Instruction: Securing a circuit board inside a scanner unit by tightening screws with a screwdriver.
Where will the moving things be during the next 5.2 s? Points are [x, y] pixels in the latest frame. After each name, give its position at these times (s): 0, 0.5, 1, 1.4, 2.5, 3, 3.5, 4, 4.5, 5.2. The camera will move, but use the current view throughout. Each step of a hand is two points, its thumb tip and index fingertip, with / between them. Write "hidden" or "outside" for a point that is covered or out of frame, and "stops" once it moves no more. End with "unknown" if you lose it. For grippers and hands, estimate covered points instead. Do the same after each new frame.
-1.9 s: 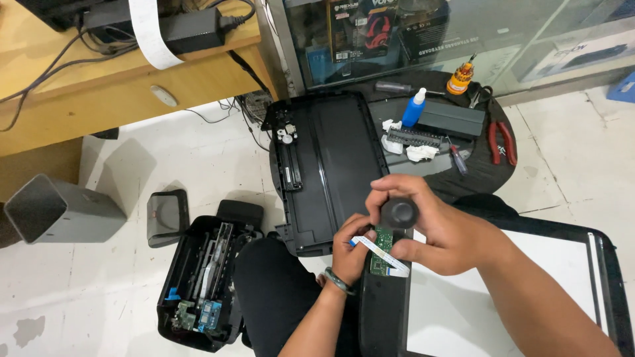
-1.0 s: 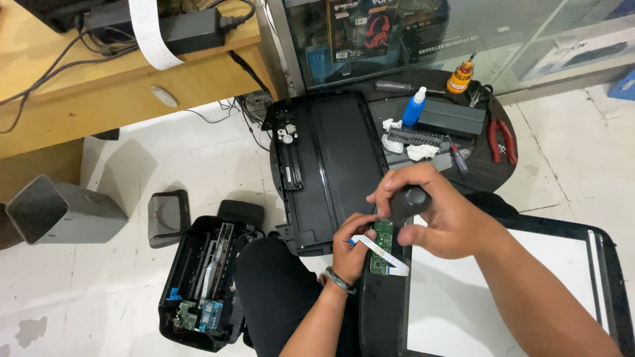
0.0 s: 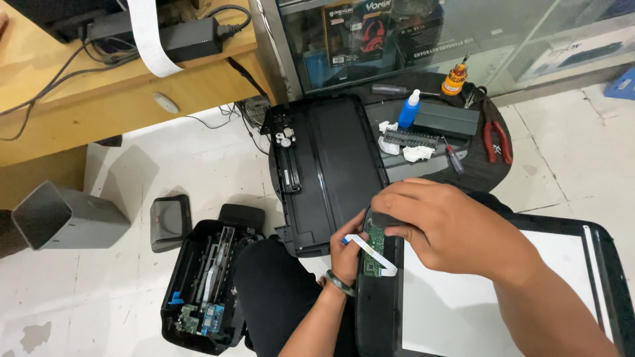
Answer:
black-handled screwdriver: [385, 217] [390, 212] [387, 206] [383, 219] [387, 220] [390, 212] [389, 204] [399, 198] [397, 212] [397, 209]
left hand: [365, 239]/[365, 213] [364, 236]/[364, 213] [376, 234]/[371, 223] stops
right hand: [395, 234]/[379, 212] [374, 227]/[391, 204] [400, 214]/[365, 189] [375, 239]/[371, 206] [379, 249]/[377, 211] [403, 215]/[364, 217] [401, 233]/[368, 194] [393, 224]/[389, 187] [398, 234]/[394, 198] [406, 224]/[389, 199]

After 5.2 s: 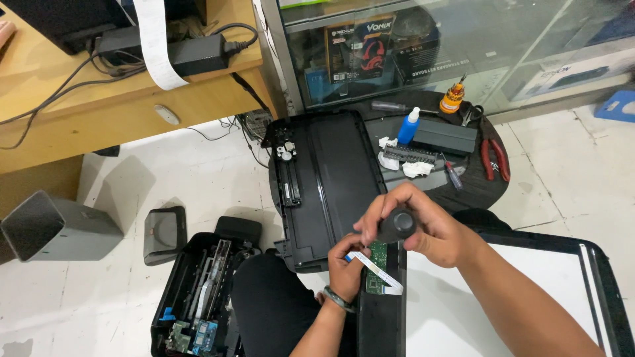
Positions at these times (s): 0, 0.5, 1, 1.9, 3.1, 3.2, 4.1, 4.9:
black-handled screwdriver: [397, 225] [396, 226] [395, 226] [406, 216] [426, 217] [415, 235] [371, 111] [375, 129]
black scanner unit with green circuit board: [491, 309] [491, 306] [492, 305] [493, 303] [495, 306] [494, 305] [490, 293] [479, 278]
left hand: [368, 254]/[370, 242] [369, 253]/[372, 241] [369, 253]/[373, 240] [369, 254]/[373, 241] [377, 252]/[379, 237] [376, 251]/[379, 238] [375, 245]/[375, 224] [379, 256]/[379, 232]
right hand: [406, 241]/[388, 216] [416, 233]/[376, 227] [415, 232]/[377, 227] [403, 244]/[390, 198] [412, 237]/[421, 210] [408, 258]/[410, 221] [380, 124]/[378, 117] [385, 138]/[385, 139]

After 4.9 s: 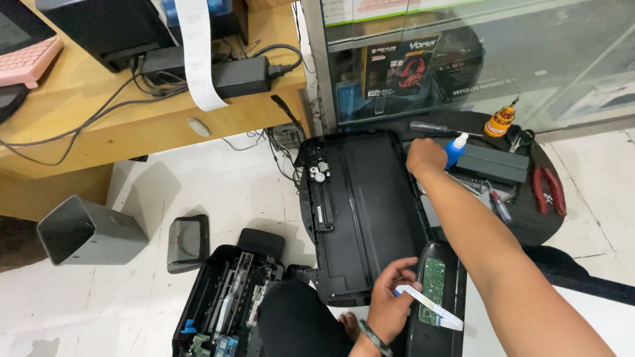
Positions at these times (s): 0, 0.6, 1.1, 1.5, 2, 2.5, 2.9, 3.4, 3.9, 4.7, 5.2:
black-handled screwdriver: [409, 148] [409, 149] [398, 140] [444, 274] [470, 325] [455, 302] [448, 296] [451, 296] [467, 285] [560, 308] [565, 312]
black scanner unit with green circuit board: [536, 326] [533, 324] [546, 355] outside outside outside outside outside outside outside outside
left hand: [417, 289]/[417, 262] [416, 288]/[415, 262] [406, 282]/[409, 261] [405, 284]/[409, 258] [435, 325]/[419, 261] [440, 328]/[423, 267] [442, 327]/[424, 269] [438, 321]/[422, 270] [439, 318]/[432, 276] [431, 308]/[433, 276] [429, 309]/[433, 278]
right hand: [420, 158]/[419, 158] [422, 161]/[420, 158] [398, 150]/[408, 149] [445, 292]/[442, 283] [470, 339]/[475, 341] [458, 318]/[461, 319] [451, 314]/[459, 312] [453, 313]/[460, 310] [464, 308]/[464, 298] outside/[550, 304] outside/[554, 311]

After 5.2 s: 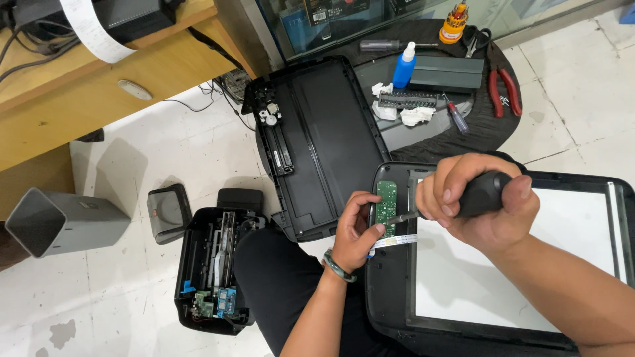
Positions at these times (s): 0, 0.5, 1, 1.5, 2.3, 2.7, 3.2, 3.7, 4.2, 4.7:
black-handled screwdriver: [460, 199] [457, 200] [451, 205] [420, 204] [393, 228] [394, 225] [385, 214] [391, 206] [391, 229] [386, 218]
left hand: [380, 230]/[381, 200] [380, 229]/[382, 202] [380, 230]/[382, 202] [383, 223]/[380, 201] [379, 223]/[377, 201] [369, 223]/[365, 189] [366, 226]/[371, 203] [368, 224]/[371, 214] [375, 223]/[371, 217] [379, 217]/[367, 214]
right hand: [531, 176]/[455, 201] [524, 178]/[453, 202] [505, 188]/[436, 208] [451, 206]/[394, 187] [376, 253]/[371, 205] [423, 231]/[372, 197] [375, 227]/[374, 197] [386, 209]/[413, 195] [407, 245]/[363, 197] [371, 237]/[357, 199]

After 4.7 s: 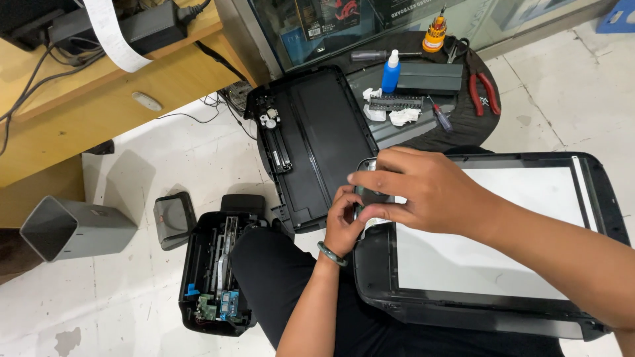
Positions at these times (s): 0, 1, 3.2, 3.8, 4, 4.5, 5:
black-handled screwdriver: [372, 194] [381, 185] [359, 187] [367, 182] [368, 185] [368, 192] [391, 184]
left hand: [373, 209]/[362, 208] [374, 211]/[368, 202] [376, 215]/[378, 208] [371, 211]/[376, 202] stops
right hand: [360, 212]/[347, 179] [392, 190]/[369, 152] [325, 331]/[347, 314] [365, 200]/[348, 169] [355, 196]/[348, 169] [375, 197]/[354, 171] [382, 187]/[374, 163]

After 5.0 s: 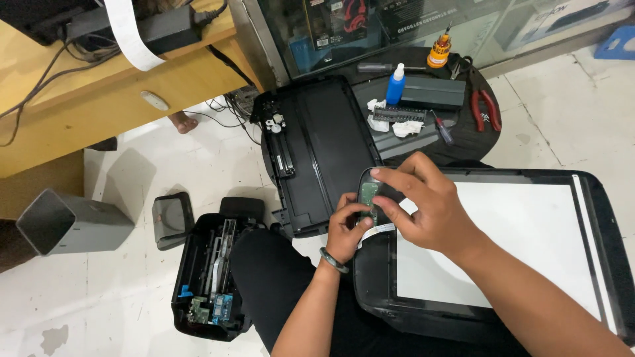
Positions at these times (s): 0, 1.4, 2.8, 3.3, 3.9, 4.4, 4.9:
black-handled screwdriver: [388, 193] [368, 204] [367, 202] [367, 214] [373, 203] [373, 207] [375, 209]
right hand: [379, 196]/[373, 173] [364, 220]/[361, 183] [358, 220]/[354, 179] [355, 235]/[347, 205] [372, 218]/[360, 188] [364, 229]/[365, 198] [362, 235]/[369, 202]

